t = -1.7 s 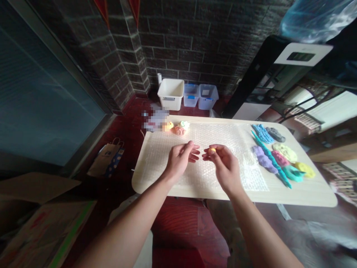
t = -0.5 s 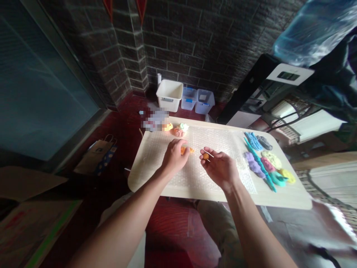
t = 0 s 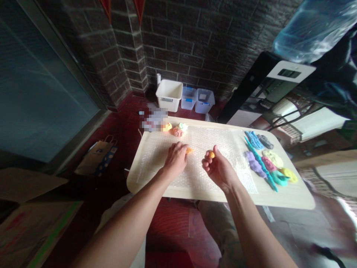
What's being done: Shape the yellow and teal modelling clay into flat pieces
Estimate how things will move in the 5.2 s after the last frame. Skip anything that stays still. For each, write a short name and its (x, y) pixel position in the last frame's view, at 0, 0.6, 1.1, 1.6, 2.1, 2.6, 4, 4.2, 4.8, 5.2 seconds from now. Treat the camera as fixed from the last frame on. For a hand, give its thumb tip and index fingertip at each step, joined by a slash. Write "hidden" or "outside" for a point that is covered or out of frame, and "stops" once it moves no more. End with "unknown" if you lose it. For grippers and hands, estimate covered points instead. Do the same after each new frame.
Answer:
large yellow clay lump: (189, 151) (195, 150) (193, 154) (197, 155) (196, 158) (199, 158) (197, 161) (196, 160) (192, 158) (194, 157)
left hand: (185, 154)/(190, 148) (198, 152)/(197, 149) (200, 148)/(197, 148) (204, 158)/(203, 154) (203, 162)/(204, 159) (205, 160)/(202, 159) (204, 162)/(200, 161) (205, 165)/(200, 162) (200, 163)/(197, 160) (203, 161)/(196, 158)
right hand: (212, 146)/(208, 155) (204, 155)/(208, 152) (204, 154)/(205, 147) (203, 162)/(203, 154) (203, 164)/(202, 160) (204, 164)/(203, 157) (202, 166)/(198, 159) (202, 167)/(199, 166) (202, 166)/(199, 167) (202, 164)/(200, 162)

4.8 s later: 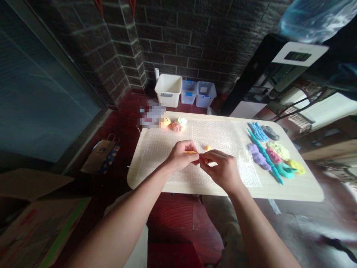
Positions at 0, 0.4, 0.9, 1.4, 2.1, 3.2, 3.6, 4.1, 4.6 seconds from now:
large yellow clay lump: (191, 153) (193, 152) (192, 155) (187, 146) hidden hidden hidden (188, 157) (188, 157)
small yellow clay piece: hidden hidden hidden (207, 150) (205, 149) (203, 153) (202, 149) (190, 140) (205, 152)
left hand: (200, 157)/(197, 155) (202, 155)/(195, 153) (199, 158)/(197, 156) (193, 147)/(193, 147) (206, 148)/(205, 144) (205, 148)/(206, 151) (204, 148)/(204, 148) (193, 138)/(193, 137) (207, 151)/(208, 153)
right hand: (201, 160)/(198, 162) (200, 159)/(199, 157) (199, 161)/(201, 161) (207, 149)/(206, 148) (207, 147)/(204, 145) (203, 155)/(200, 146) (202, 155)/(197, 142) (222, 145)/(220, 139) (203, 155)/(201, 145)

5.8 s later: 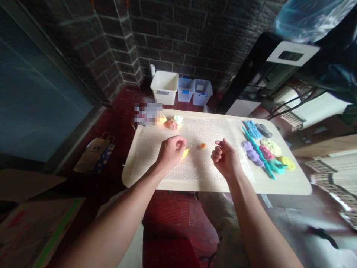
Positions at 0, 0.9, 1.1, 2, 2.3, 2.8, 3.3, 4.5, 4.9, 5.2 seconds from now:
large yellow clay lump: (185, 153) (194, 151) (191, 156) (188, 153) (187, 152) (187, 153) (183, 145) hidden (175, 146) (175, 145)
small yellow clay piece: hidden hidden hidden hidden hidden (205, 158) (208, 147) hidden (203, 146) (198, 144)
left hand: (185, 142)/(187, 146) (195, 152)/(197, 143) (193, 154)/(196, 147) (192, 154)/(193, 159) (191, 156)/(191, 160) (192, 156)/(192, 161) (185, 147)/(187, 143) (171, 132)/(188, 138) (167, 126)/(172, 137) (177, 142)/(176, 134)
right hand: (221, 137)/(220, 144) (196, 154)/(191, 149) (194, 156)/(190, 155) (195, 157)/(192, 157) (195, 158)/(193, 160) (195, 157)/(198, 159) (211, 144)/(213, 146) (173, 159)/(178, 134) (198, 146)/(201, 141) (197, 144)/(196, 138)

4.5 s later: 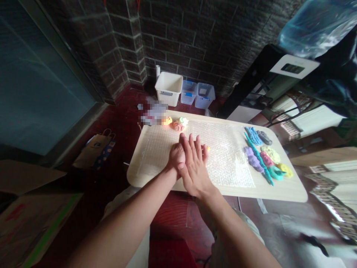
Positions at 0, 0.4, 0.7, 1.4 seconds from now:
large yellow clay lump: hidden (181, 148) (181, 147) (200, 148)
left hand: (178, 134)/(195, 142) (175, 128)/(179, 139) (183, 145)/(181, 136) (204, 144)/(206, 151)
right hand: (182, 161)/(186, 136) (203, 150)/(205, 144) (203, 147)/(201, 141) (213, 147)/(213, 141)

